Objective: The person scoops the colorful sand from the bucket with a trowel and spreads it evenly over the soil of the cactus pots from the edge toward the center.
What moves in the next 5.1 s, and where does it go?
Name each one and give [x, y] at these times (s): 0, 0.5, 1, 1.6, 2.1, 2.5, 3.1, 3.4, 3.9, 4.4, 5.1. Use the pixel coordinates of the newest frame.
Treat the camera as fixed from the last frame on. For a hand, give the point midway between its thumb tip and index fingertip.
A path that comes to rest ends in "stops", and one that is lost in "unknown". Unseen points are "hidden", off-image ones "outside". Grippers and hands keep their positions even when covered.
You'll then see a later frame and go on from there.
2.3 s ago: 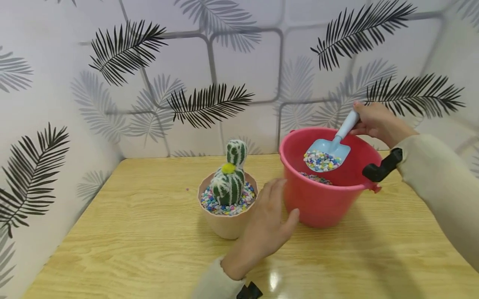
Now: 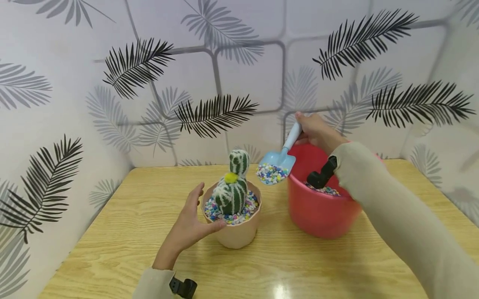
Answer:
light blue plastic trowel: [283, 155] [277, 157] [273, 158] [266, 163] [264, 163] [264, 156] [260, 160] [278, 146] [317, 134] [333, 148] [333, 169]
right hand: [291, 122] [287, 122] [286, 123] [279, 127] [273, 125] [269, 115] [266, 120] [288, 103] [324, 87] [338, 104] [337, 134]

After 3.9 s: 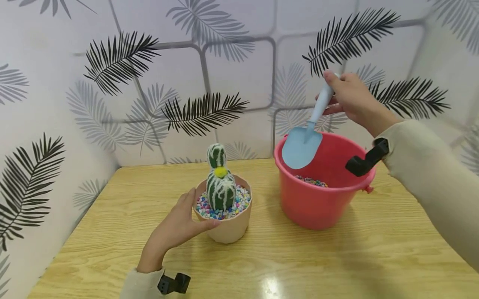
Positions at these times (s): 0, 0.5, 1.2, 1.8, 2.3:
light blue plastic trowel: [309, 131] [324, 145] [323, 165] [320, 170] [324, 172]
right hand: [316, 84] [328, 102] [326, 130] [323, 137] [334, 141]

